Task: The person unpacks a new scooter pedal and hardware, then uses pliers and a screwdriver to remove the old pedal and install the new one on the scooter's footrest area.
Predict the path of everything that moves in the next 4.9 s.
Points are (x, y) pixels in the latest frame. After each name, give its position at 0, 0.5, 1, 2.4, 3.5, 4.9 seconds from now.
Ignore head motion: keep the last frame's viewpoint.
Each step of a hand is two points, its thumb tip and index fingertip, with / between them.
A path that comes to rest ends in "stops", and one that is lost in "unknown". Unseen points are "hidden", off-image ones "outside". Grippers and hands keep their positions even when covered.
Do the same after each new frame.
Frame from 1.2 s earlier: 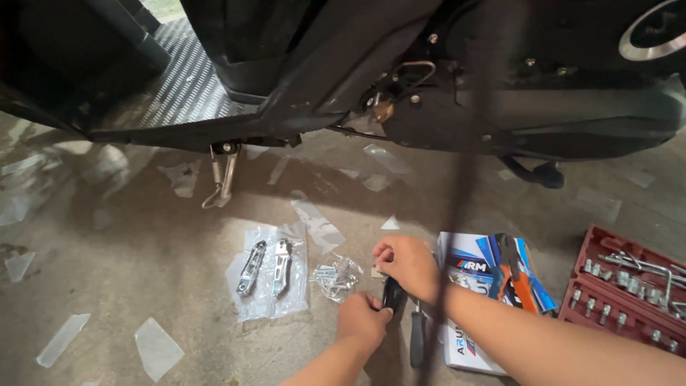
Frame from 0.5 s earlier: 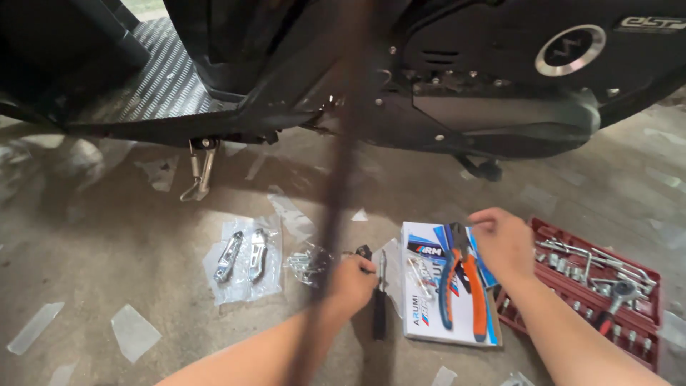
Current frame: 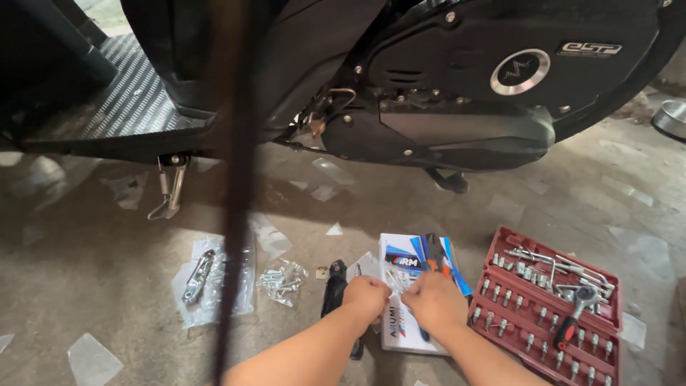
white and blue cardboard box: (416, 292) (414, 291) (433, 250) stops
orange and blue pliers: (435, 263) (435, 263) (467, 244) (413, 247) stops
left hand: (390, 290)/(388, 294) (406, 292)/(387, 293) (408, 263)/(397, 266) (310, 316)/(312, 304) (230, 290)/(210, 285) (239, 278)/(231, 272)
right hand: (405, 299)/(414, 298) (416, 301)/(462, 283) (448, 266)/(473, 265) (326, 249)/(338, 252) (366, 312)/(365, 311) (346, 197)/(336, 190)

